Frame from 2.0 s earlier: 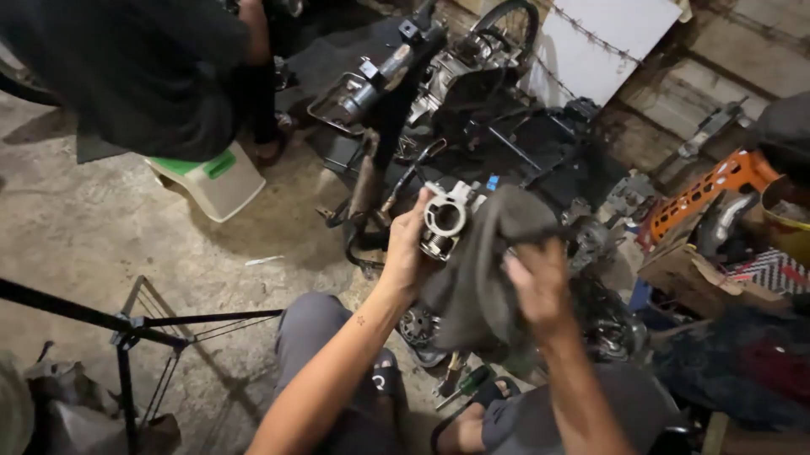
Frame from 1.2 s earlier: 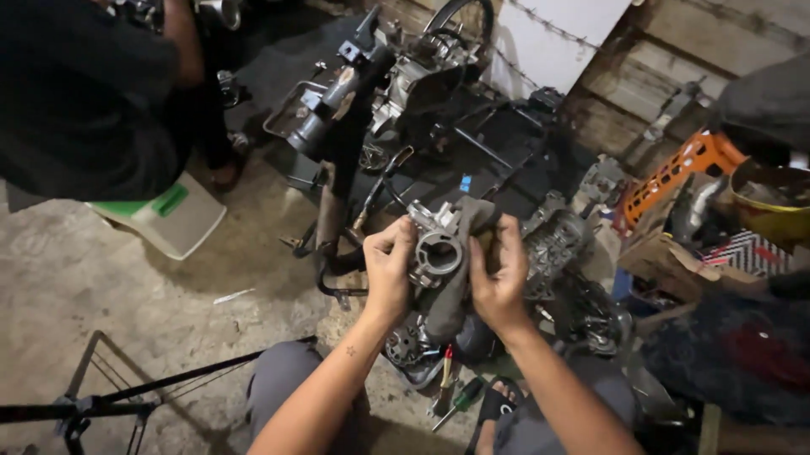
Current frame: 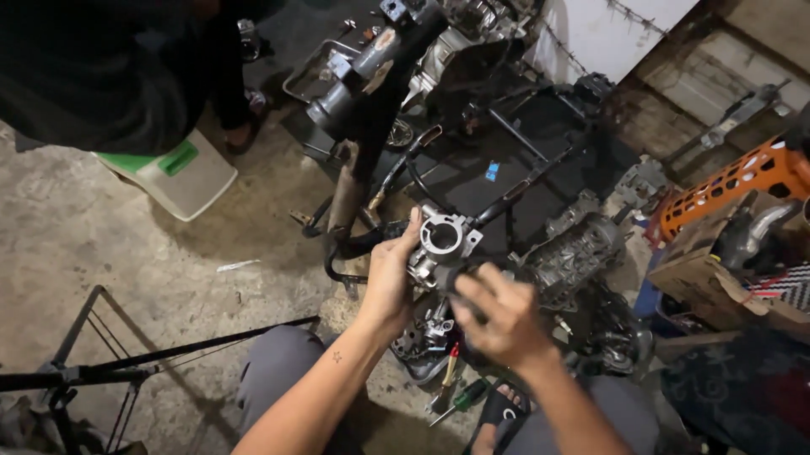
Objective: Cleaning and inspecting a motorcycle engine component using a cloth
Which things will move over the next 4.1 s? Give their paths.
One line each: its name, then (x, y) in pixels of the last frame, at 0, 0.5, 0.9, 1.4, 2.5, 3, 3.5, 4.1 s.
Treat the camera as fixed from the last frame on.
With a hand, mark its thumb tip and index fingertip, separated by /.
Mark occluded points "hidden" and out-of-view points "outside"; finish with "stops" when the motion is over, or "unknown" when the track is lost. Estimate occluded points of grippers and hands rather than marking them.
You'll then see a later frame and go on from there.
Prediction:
silver metal throttle body: (443, 246) (452, 246) (469, 266) (468, 268) (472, 282) (474, 275) (448, 243) (449, 251)
grey and yellow cloth: (478, 281) (489, 317) (493, 287) (485, 300) (505, 288) (495, 302) (528, 276) (483, 269)
left hand: (428, 202)/(444, 242) (451, 232)/(440, 265) (478, 274)/(458, 261) (474, 282)/(455, 266) (484, 291)/(475, 264) (482, 283)/(478, 258) (430, 223)/(430, 256) (453, 240)/(442, 264)
right hand: (457, 306)/(454, 289) (458, 305)/(468, 284) (456, 297)/(500, 265) (481, 310)/(497, 291) (478, 310)/(501, 276) (493, 282)/(509, 269) (548, 280)/(542, 266) (460, 279)/(471, 275)

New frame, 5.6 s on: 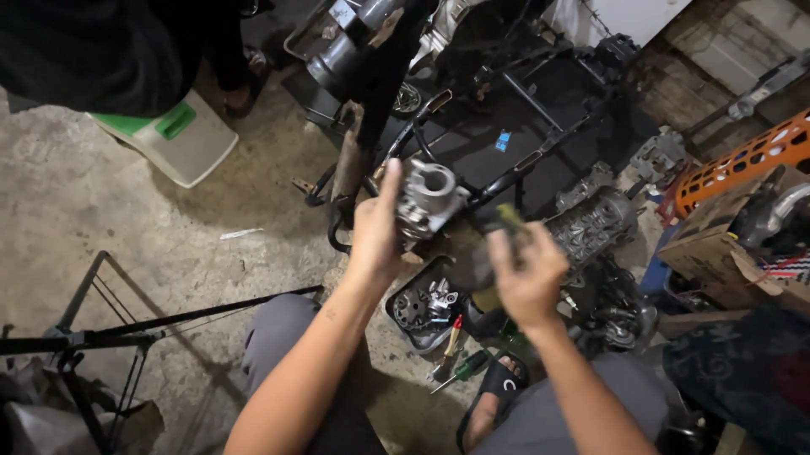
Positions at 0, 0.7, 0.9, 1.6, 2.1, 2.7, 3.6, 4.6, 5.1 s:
silver metal throttle body: (428, 200) (435, 212) (436, 211) (462, 231) (465, 228) (456, 226) (503, 222) (432, 218) (423, 206)
grey and yellow cloth: (496, 253) (448, 259) (470, 269) (478, 275) (479, 300) (471, 286) (492, 306) (453, 264) (468, 281)
left hand: (410, 155)/(430, 199) (426, 174)/(434, 205) (427, 177)/(436, 206) (442, 207)/(450, 225) (449, 197)/(455, 224) (462, 221)/(453, 215) (498, 244)/(499, 194) (426, 196)/(424, 202) (410, 180)/(402, 169)
right hand: (493, 234)/(491, 236) (441, 271)/(433, 248) (471, 256)/(467, 245) (461, 244)/(471, 231) (491, 228)/(474, 225) (448, 275)/(460, 282) (534, 224)/(515, 250) (446, 256)/(445, 233) (491, 261)/(469, 232)

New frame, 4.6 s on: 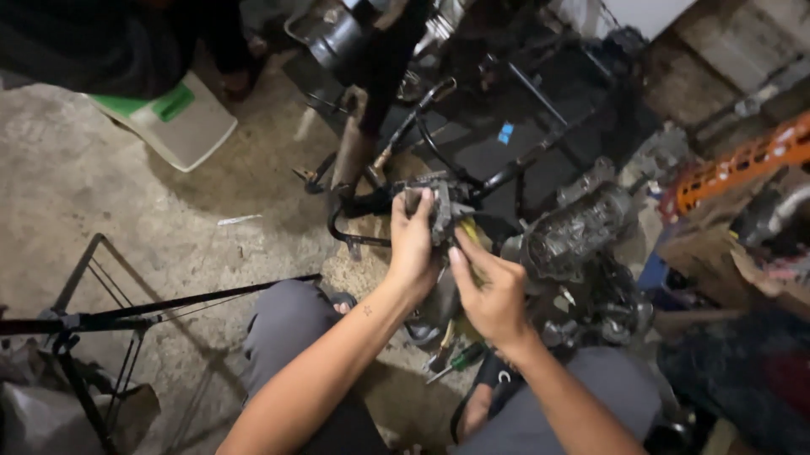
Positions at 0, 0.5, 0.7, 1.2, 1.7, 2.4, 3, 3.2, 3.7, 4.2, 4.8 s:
silver metal throttle body: (438, 211) (431, 199) (442, 205) (476, 228) (481, 236) (451, 225) (462, 225) (445, 216) (451, 225) (445, 223) (456, 235)
grey and yellow cloth: (458, 259) (472, 276) (467, 263) (480, 273) (483, 286) (487, 248) (464, 263) (494, 287) (466, 251) (484, 267) (478, 280)
left hand: (434, 189)/(430, 194) (419, 171)/(412, 160) (436, 192)/(436, 172) (464, 222)/(476, 192) (458, 209)/(489, 195) (427, 191)/(460, 192) (450, 191)/(468, 207) (426, 169)/(452, 188) (437, 189)/(451, 200) (425, 176)/(450, 192) (442, 187)/(459, 200)
right hand: (452, 251)/(452, 227) (497, 257)/(475, 227) (475, 264)/(473, 227) (479, 248)/(480, 233) (517, 229)/(500, 245) (481, 249)/(481, 231) (467, 276)/(458, 262) (513, 254)/(509, 254) (461, 259)/(458, 266) (509, 245)/(497, 244) (491, 242)/(477, 258)

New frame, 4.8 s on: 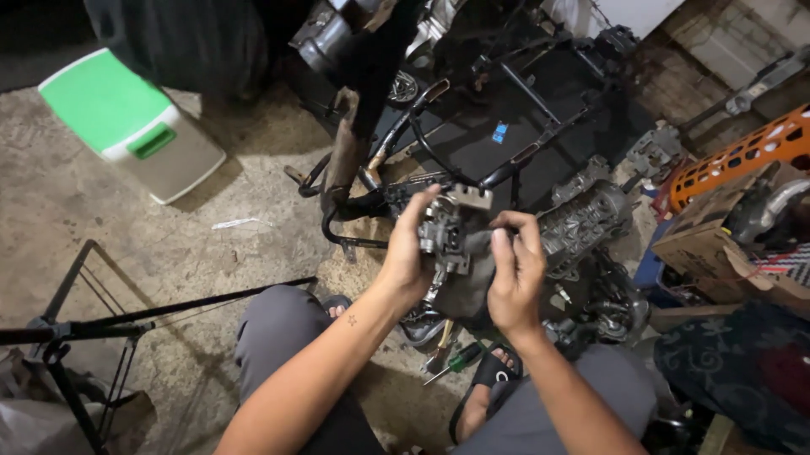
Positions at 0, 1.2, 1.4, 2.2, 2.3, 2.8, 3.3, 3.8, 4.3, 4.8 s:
silver metal throttle body: (449, 233) (436, 219) (435, 221) (445, 235) (448, 238) (458, 239) (458, 252) (464, 243) (449, 218) (448, 234)
grey and yellow cloth: (472, 278) (463, 266) (462, 252) (467, 240) (467, 231) (511, 228) (484, 242) (532, 252) (525, 261) (468, 255)
left hand: (434, 185)/(453, 198) (426, 179)/(444, 196) (429, 175)/(440, 193) (439, 194)/(459, 214) (440, 196)/(460, 215) (452, 186)/(477, 218) (468, 203)/(475, 217) (458, 197)/(481, 221) (425, 168)/(464, 179) (444, 194)/(472, 188)
right hand: (484, 240)/(472, 255) (465, 249)/(466, 252) (466, 245)/(459, 252) (465, 246)/(470, 239) (470, 240)/(476, 241) (533, 229)/(524, 200) (487, 225)/(487, 196) (565, 211)/(562, 203) (563, 208)/(535, 208) (460, 265)/(461, 259)

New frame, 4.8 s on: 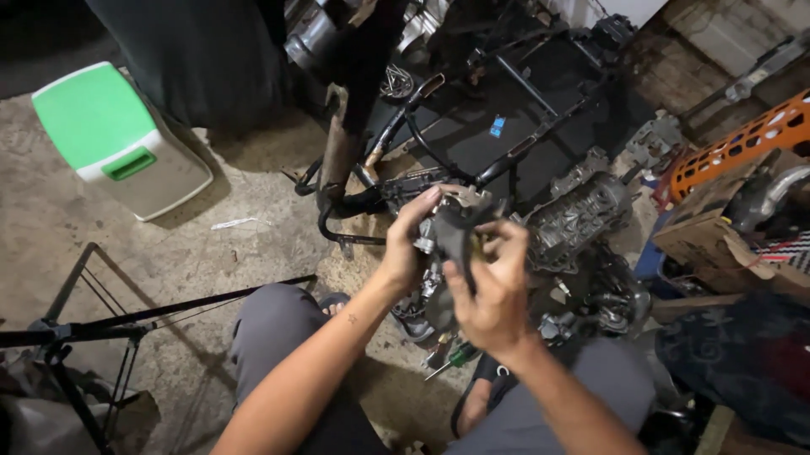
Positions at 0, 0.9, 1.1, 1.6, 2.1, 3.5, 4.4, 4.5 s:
silver metal throttle body: (438, 230) (449, 223) (455, 234) (429, 220) (427, 199) (441, 222) (467, 229) (472, 235)
grey and yellow cloth: (458, 250) (479, 248) (484, 260) (461, 254) (447, 252) (460, 275) (486, 273) (487, 289)
left hand: (433, 189)/(462, 184) (443, 188)/(448, 177) (448, 192)/(458, 208) (408, 184)/(431, 198) (410, 186)/(412, 179) (420, 182)/(420, 193) (467, 219)/(453, 201) (474, 227)/(460, 206)
right hand: (450, 260)/(452, 254) (458, 244)/(467, 224) (474, 228)/(481, 225) (456, 250)/(457, 254) (442, 251)/(445, 278) (482, 212)/(472, 218) (471, 263)/(480, 257) (467, 273)/(486, 256)

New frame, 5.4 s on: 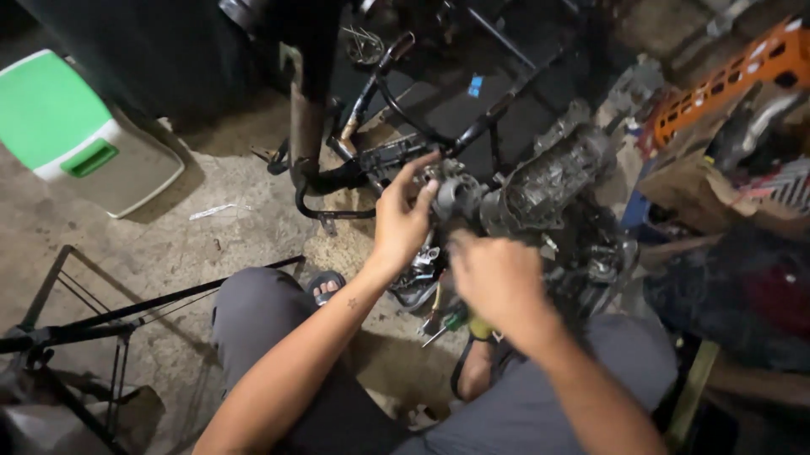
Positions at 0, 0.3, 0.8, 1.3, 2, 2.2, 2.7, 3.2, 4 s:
silver metal throttle body: (453, 192) (460, 204) (517, 228) (562, 258) (551, 281) (536, 272) (525, 269) (528, 274) hidden
grey and yellow cloth: (471, 284) (584, 247) (506, 268) (483, 274) (555, 257) (563, 234) (525, 215) (452, 260) (396, 232)
left hand: (434, 180)/(438, 146) (444, 203)/(442, 179) (503, 231)/(501, 225) (566, 255)/(563, 230) (594, 200)/(597, 195) (589, 197)/(585, 197) (558, 203)/(555, 206) (474, 201)/(474, 211) (389, 238)/(398, 207)
right hand: (460, 253)/(464, 246) (596, 225)/(597, 238) (572, 267)/(565, 263) (557, 280)/(573, 263) (566, 271)/(569, 282) (547, 259)/(554, 270) (545, 252)/(544, 255) (562, 258)/(560, 261) (415, 239)/(409, 237)

